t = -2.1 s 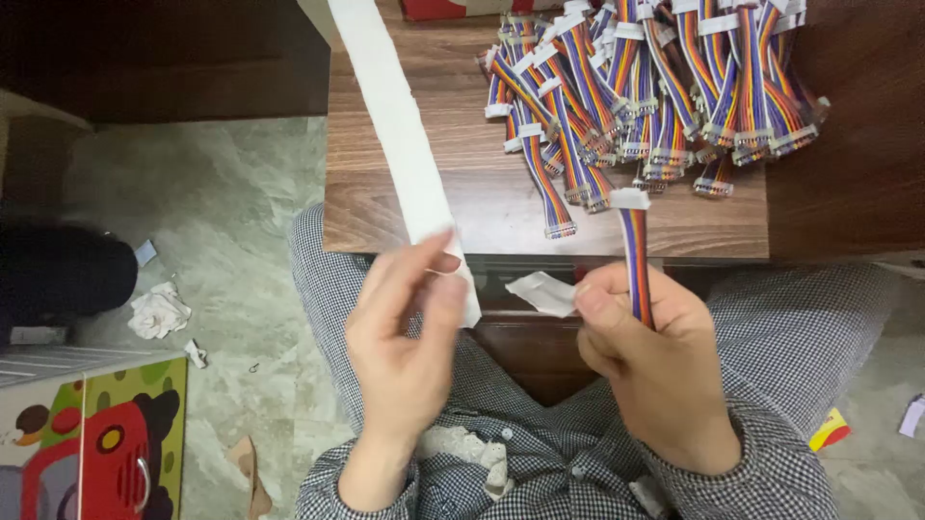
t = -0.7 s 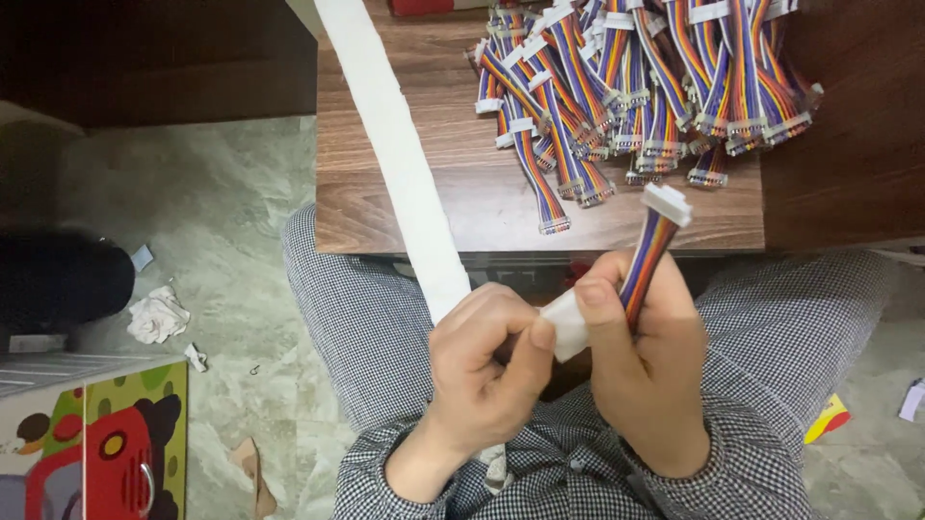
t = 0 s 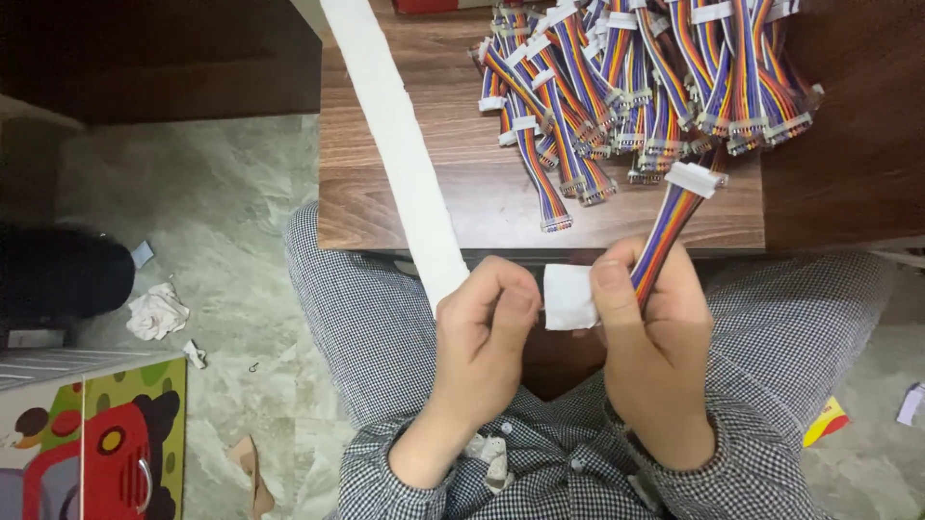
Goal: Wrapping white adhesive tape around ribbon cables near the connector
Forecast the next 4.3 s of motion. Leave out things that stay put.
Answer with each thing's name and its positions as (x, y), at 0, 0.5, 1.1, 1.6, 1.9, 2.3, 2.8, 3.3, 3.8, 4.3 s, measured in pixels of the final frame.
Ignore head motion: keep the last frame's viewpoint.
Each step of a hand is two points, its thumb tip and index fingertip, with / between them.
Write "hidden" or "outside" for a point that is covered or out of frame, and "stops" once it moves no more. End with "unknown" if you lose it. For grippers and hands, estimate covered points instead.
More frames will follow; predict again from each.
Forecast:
rainbow ribbon cable: (663, 238) (663, 248) (671, 229) (686, 217) (589, 263) (557, 284) (534, 307) (535, 330) (583, 285) (580, 273)
piece of white tape: (569, 296) (574, 319) (567, 283) (483, 253) (527, 296) (526, 290) (476, 163) (513, 183) (535, 307) (534, 291)
left hand: (528, 290)/(537, 305) (553, 303)/(547, 334) (485, 278)/(453, 207) (461, 279)/(459, 263) (523, 314)/(510, 290) (532, 312)/(514, 289) (516, 275)/(467, 189) (524, 322)/(506, 207) (534, 319)/(518, 307) (510, 298)/(507, 289)
right hand: (604, 275)/(603, 268) (602, 288)/(598, 286) (614, 262)/(609, 261) (655, 240)/(617, 215) (601, 272)/(567, 269) (560, 313)/(542, 276) (550, 312)/(505, 322) (544, 333)/(512, 354) (592, 299)/(573, 305) (593, 289)/(571, 277)

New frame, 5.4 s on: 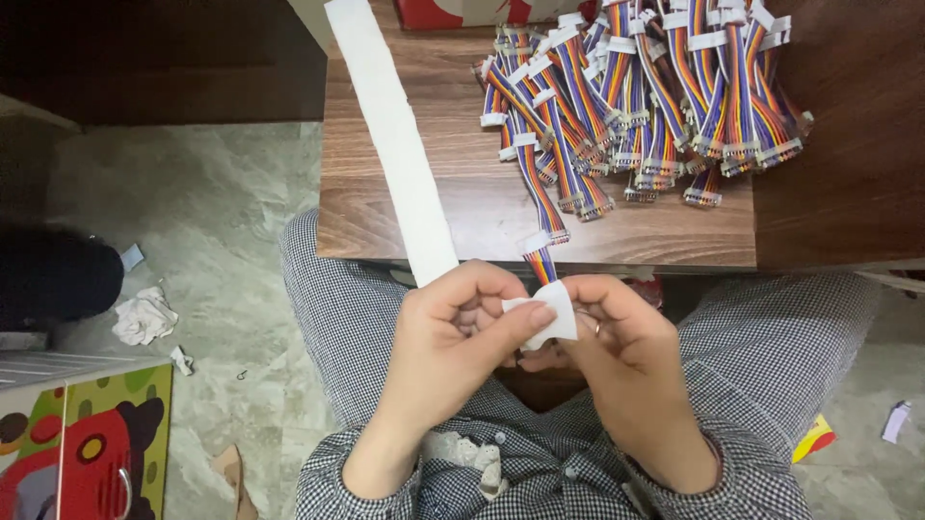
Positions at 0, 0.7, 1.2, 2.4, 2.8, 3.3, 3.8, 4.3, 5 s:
rainbow ribbon cable: (552, 296) (543, 294) (532, 343) (549, 353) (542, 348) (513, 318) (481, 184) (469, 176) (469, 176)
rainbow ribbon cable: (536, 189) (536, 189) (536, 189) (536, 189) (536, 189) (536, 189) (541, 194) (534, 247) (502, 313)
piece of white tape: (545, 313) (524, 294) (529, 315) (549, 353) (538, 347) (509, 315) hidden hidden (470, 176)
left hand: (539, 318)/(528, 308) (542, 306)/(514, 295) (521, 368)/(532, 341) (541, 363)/(541, 346) (549, 366)/(569, 341) (558, 327)/(544, 331) (488, 172)/(476, 213) (519, 197)/(520, 163) (454, 331)/(454, 320)
right hand: (560, 327)/(551, 291) (560, 317)/(553, 301) (558, 358)/(552, 345) (559, 363)/(545, 345) (555, 369)/(529, 346) (536, 355)/(516, 360) (527, 223)/(566, 187) (542, 242)/(526, 245) (509, 330)/(499, 349)

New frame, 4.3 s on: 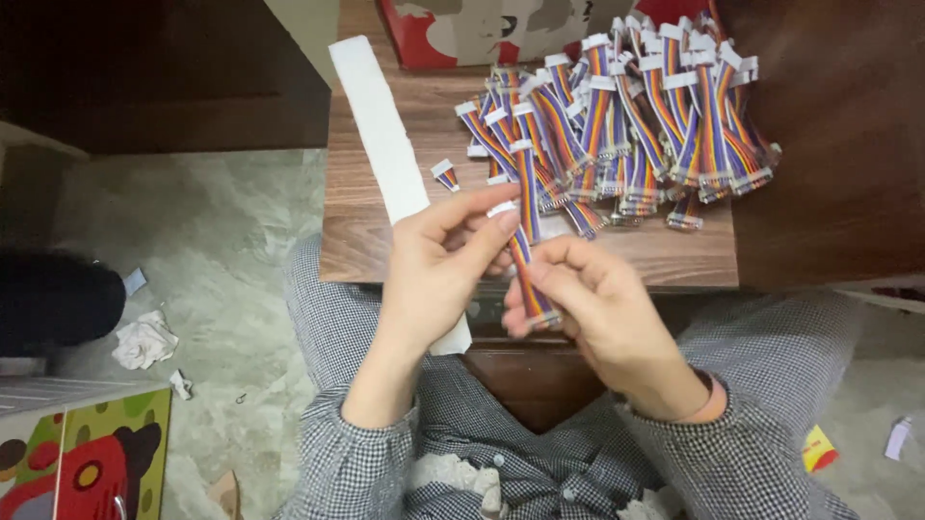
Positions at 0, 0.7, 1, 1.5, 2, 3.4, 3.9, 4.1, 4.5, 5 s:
rainbow ribbon cable: (525, 267) (496, 330) (457, 306) (452, 306) (467, 299) (505, 333) (490, 326) (488, 326) (497, 366) (512, 380)
piece of white tape: hidden hidden hidden hidden hidden (510, 352) (481, 330) (497, 346) (499, 344) (509, 381)
left hand: (510, 221)/(511, 190) (452, 349)/(451, 338) (430, 313)/(427, 307) (431, 312)/(431, 317) (439, 317)/(438, 309) (508, 347)/(503, 364) (501, 339)/(478, 352) (501, 312)/(501, 307) (493, 389)/(501, 371) (515, 407)/(503, 399)
right hand: (532, 262)/(519, 265) (504, 347)/(495, 366) (463, 310)/(454, 320) (457, 307)/(451, 317) (471, 297)/(463, 311) (523, 366)/(503, 337) (517, 364)/(507, 344) (514, 363)/(508, 344) (530, 384)/(517, 372) (537, 391)/(523, 374)

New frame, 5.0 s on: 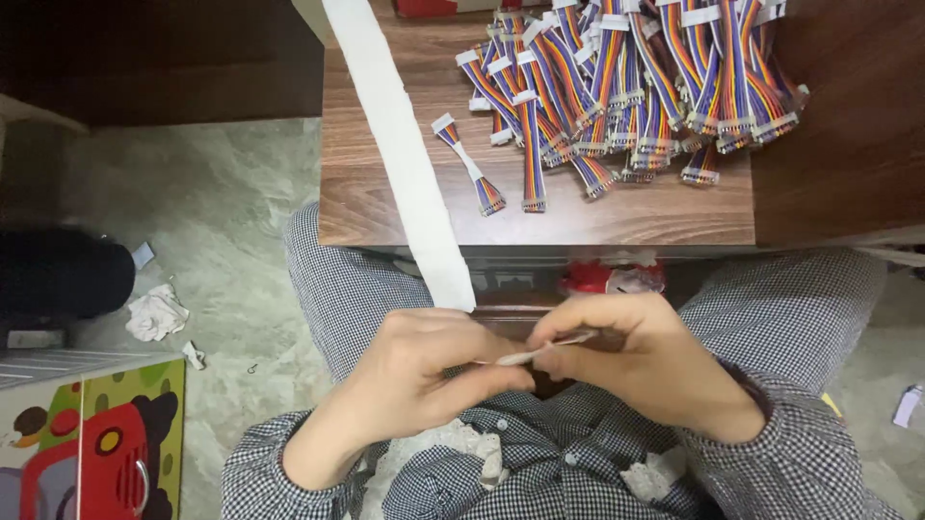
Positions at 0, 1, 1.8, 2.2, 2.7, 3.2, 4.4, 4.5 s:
rainbow ribbon cable: (520, 355) (527, 339) (516, 312) (488, 277) (492, 183) hidden (468, 184) (468, 184)
rainbow ribbon cable: (532, 152) (532, 152) (532, 152) (532, 152) (526, 160) (518, 155) (511, 316) (491, 307)
piece of white tape: (517, 357) (527, 339) (512, 301) (502, 247) (490, 183) hidden (468, 184) (468, 184)
left hand: (524, 384)/(511, 375) (522, 342)/(514, 328) (535, 312)/(502, 329) (502, 277)/(482, 298) (482, 171)/(470, 204) (526, 157)/(517, 160) (412, 317)/(411, 304) (424, 316)/(418, 304)
right hand: (547, 366)/(532, 349) (533, 357)/(532, 326) (540, 355)/(511, 359) (547, 319)/(526, 301) (532, 229)/(512, 217) (562, 220)/(545, 203) (520, 318)/(500, 329) (505, 308)/(481, 311)

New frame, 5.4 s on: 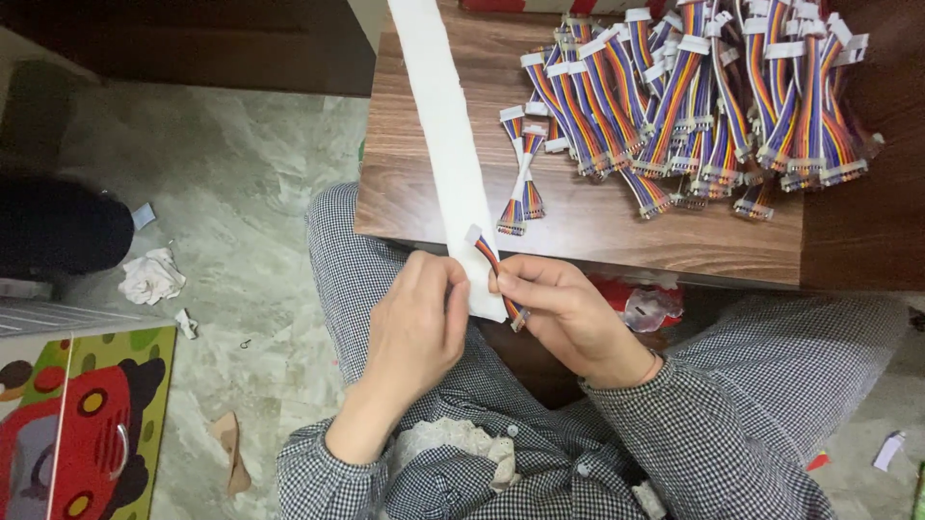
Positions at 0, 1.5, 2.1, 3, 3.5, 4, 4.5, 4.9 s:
rainbow ribbon cable: (499, 277) (594, 312) (549, 302) (546, 328) (562, 358) (551, 372) stops
piece of white tape: hidden (519, 326) (536, 322) (539, 309) (543, 353) (542, 372) (552, 369) (554, 370)
left hand: (459, 280)/(461, 287) (503, 335)/(515, 319) (545, 315)/(530, 336) (509, 328)/(528, 352) (544, 377)/(530, 366) (545, 402)/(534, 388) (534, 383)/(535, 372) (541, 383)/(545, 372)
right hand: (502, 273)/(489, 279) (606, 306)/(561, 311) (559, 334)/(546, 298) (567, 342)/(563, 328) (561, 369)/(557, 330) (565, 377)/(552, 363) (567, 388)/(553, 367) (569, 376)/(559, 366)

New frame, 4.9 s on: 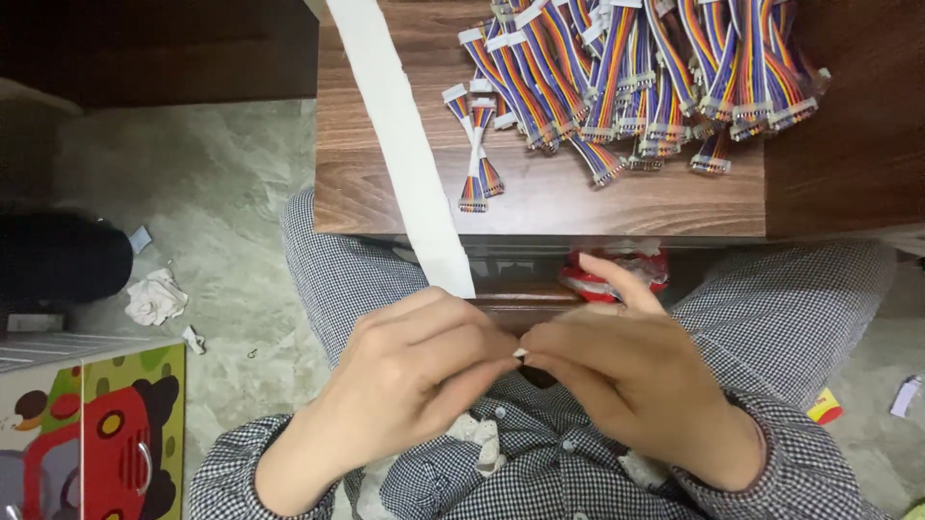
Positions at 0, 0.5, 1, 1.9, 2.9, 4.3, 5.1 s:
rainbow ribbon cable: (520, 355) (525, 367) (537, 327) (496, 169) (481, 165) stops
rainbow ribbon cable: (754, 56) (754, 56) (754, 56) (801, 23) (532, 307) (461, 268) (497, 280)
piece of white tape: (520, 354) hidden hidden (495, 165) (481, 165) stops
left hand: (505, 367)/(507, 357) (548, 385)/(562, 367) (550, 334)/(528, 342) (477, 126)/(465, 171) (532, 259)/(533, 257) (431, 272)/(434, 281) (492, 434)/(469, 409)
right hand: (538, 359)/(528, 350) (564, 364)/(540, 364) (549, 385)/(517, 356) (800, 44)/outside (549, 331)/(516, 338) (461, 268)/(451, 283) (502, 278)/(490, 290)

